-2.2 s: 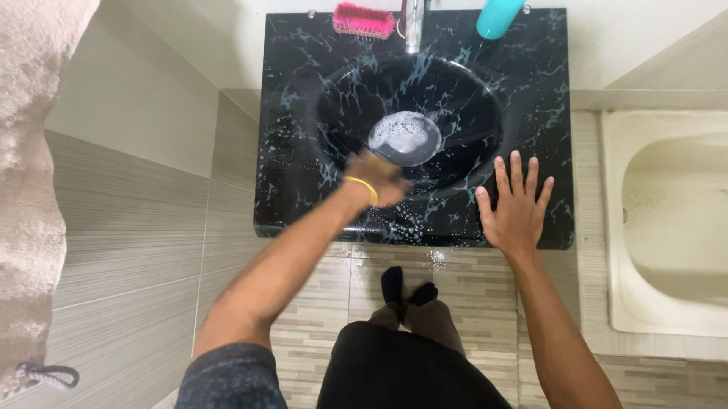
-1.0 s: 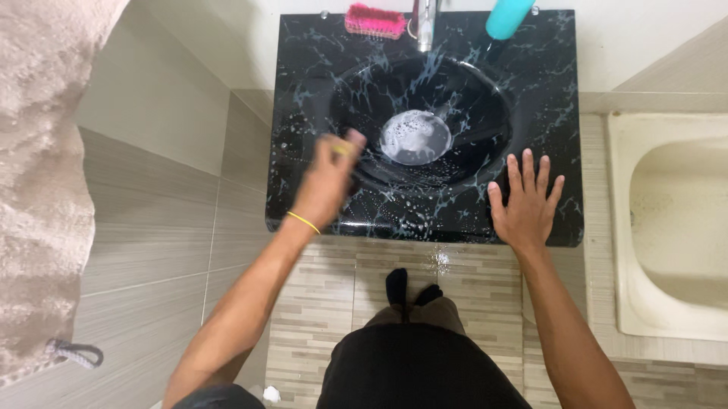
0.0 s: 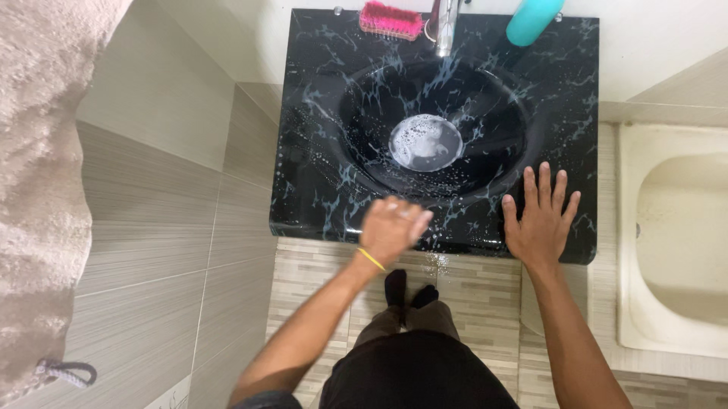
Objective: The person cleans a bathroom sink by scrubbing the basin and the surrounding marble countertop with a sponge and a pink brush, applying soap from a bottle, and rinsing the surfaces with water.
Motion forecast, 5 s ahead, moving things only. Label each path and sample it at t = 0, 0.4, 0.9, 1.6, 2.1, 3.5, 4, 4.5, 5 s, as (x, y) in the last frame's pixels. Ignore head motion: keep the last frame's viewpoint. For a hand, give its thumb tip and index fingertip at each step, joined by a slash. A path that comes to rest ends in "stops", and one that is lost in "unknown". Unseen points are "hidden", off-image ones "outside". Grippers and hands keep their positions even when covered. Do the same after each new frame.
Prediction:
yellow sponge: (400, 212) (393, 205) (326, 148) (397, 175) (440, 191) (386, 225) (433, 209) (413, 214) (372, 225)
left hand: (422, 216)/(415, 210) (434, 208)/(417, 178) (340, 159)/(339, 139) (373, 135)/(372, 106) (449, 187)/(446, 187) (390, 232)/(391, 215) (439, 218)/(446, 194) (415, 223)/(417, 194) (372, 237)/(379, 212)
right hand: (508, 197)/(530, 169) (507, 198)/(530, 170) (507, 196)/(531, 167) (510, 195)/(534, 166) (513, 198)/(538, 170) (518, 195)/(536, 169) (457, 227)/(467, 201) (449, 222)/(460, 194) (418, 211)/(425, 193)

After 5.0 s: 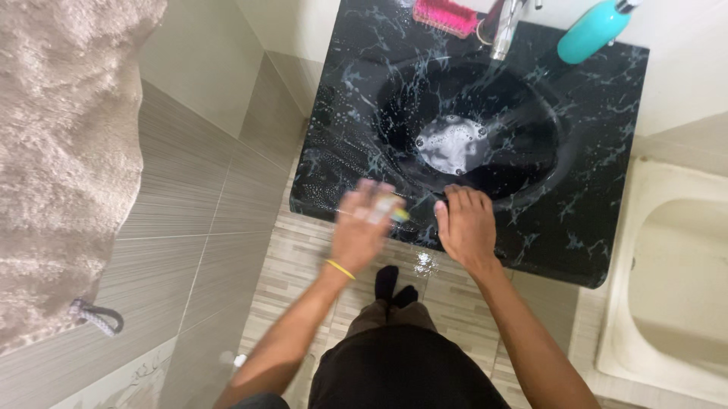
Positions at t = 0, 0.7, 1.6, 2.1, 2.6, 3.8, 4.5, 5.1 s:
yellow sponge: (389, 210) (351, 137) (332, 131) (354, 61) (362, 154) (451, 221) (500, 195) hidden
left hand: (387, 222)/(399, 199) (366, 140)/(358, 109) (338, 137)/(318, 107) (361, 65)/(355, 47) (382, 184)/(378, 148) (459, 238)/(456, 208) (512, 207)/(494, 178) (402, 177)/(395, 152)
right hand: (438, 204)/(447, 188) (411, 227)/(449, 181) (399, 239)/(439, 173) (398, 243)/(431, 179) (398, 246)/(431, 185) (504, 227)/(519, 199) (547, 230)/(571, 211) (426, 178)/(428, 164)

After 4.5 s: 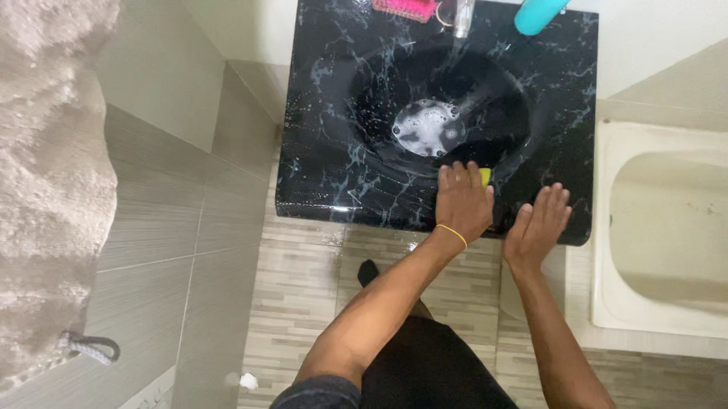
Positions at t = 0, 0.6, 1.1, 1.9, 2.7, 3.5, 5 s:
yellow sponge: (478, 177) hidden hidden (562, 127) (522, 197) (518, 199) (524, 178)
left hand: (491, 188)/(471, 160) (379, 170)/(370, 145) (380, 169)/(367, 145) (377, 170)/(363, 149) (372, 174)/(369, 148) (363, 168)/(354, 142) (428, 189)/(420, 162)
right hand: (526, 206)/(547, 185) (403, 168)/(404, 154) (417, 172)/(415, 154) (530, 139)/(530, 122) (488, 212)/(505, 183) (487, 213)/(496, 189) (509, 196)/(522, 165)

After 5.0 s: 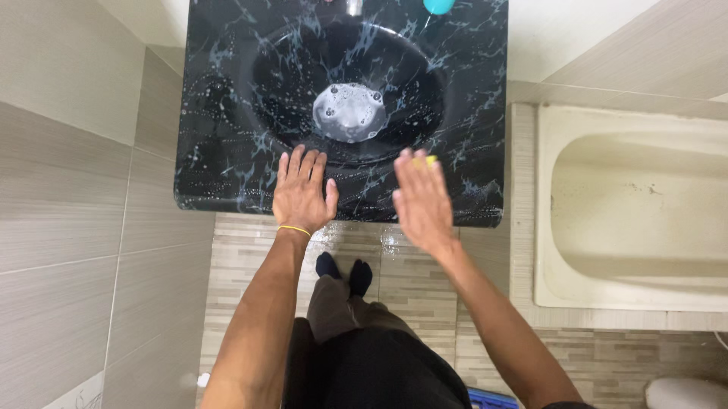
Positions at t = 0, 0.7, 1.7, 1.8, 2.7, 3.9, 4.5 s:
yellow sponge: (425, 162) (481, 141) (454, 187) (460, 196) (485, 13) outside outside
right hand: (413, 181)/(422, 149) (464, 152)/(485, 124) (458, 189)/(451, 180) (461, 203)/(457, 190) (473, 33)/outside (430, 8)/outside (466, 9)/outside

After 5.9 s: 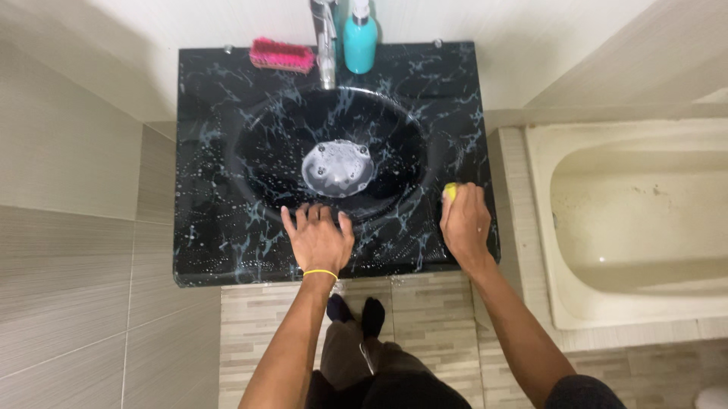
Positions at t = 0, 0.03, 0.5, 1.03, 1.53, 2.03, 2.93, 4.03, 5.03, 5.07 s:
yellow sponge: (452, 192) (454, 192) (468, 168) (480, 139) (455, 38) (458, 5) (449, 77) (440, 113) (450, 128) (448, 118)
right hand: (443, 193)/(453, 185) (445, 193)/(454, 185) (455, 168)/(480, 151) (482, 142)/(484, 131) (467, 3)/(457, 41) outside (464, 88)/(458, 69) (436, 117)/(454, 91) (437, 121)/(445, 143) (441, 104)/(445, 121)

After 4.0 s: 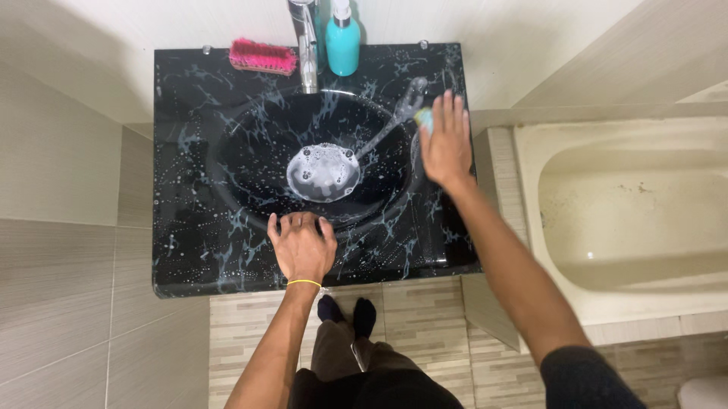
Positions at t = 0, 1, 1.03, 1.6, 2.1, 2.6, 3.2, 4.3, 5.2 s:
yellow sponge: (427, 119) (436, 135) (433, 125) (390, 101) (349, 79) (367, 226) (354, 229) (223, 98) (223, 98)
pink scrub brush: (263, 57) (263, 57) (263, 57) (263, 57) (263, 57) (263, 57) (263, 57) (277, 70) (342, 179)
left hand: (322, 218)/(313, 219) (322, 217)/(313, 219) (322, 217)/(313, 220) (321, 216)/(314, 220) (319, 210)/(310, 200) (346, 232)/(354, 217) (363, 227)/(334, 210) (281, 90)/(281, 49) (346, 189)/(352, 166)
right hand: (423, 123)/(441, 96) (424, 127)/(432, 150) (427, 111)/(431, 128) unknown

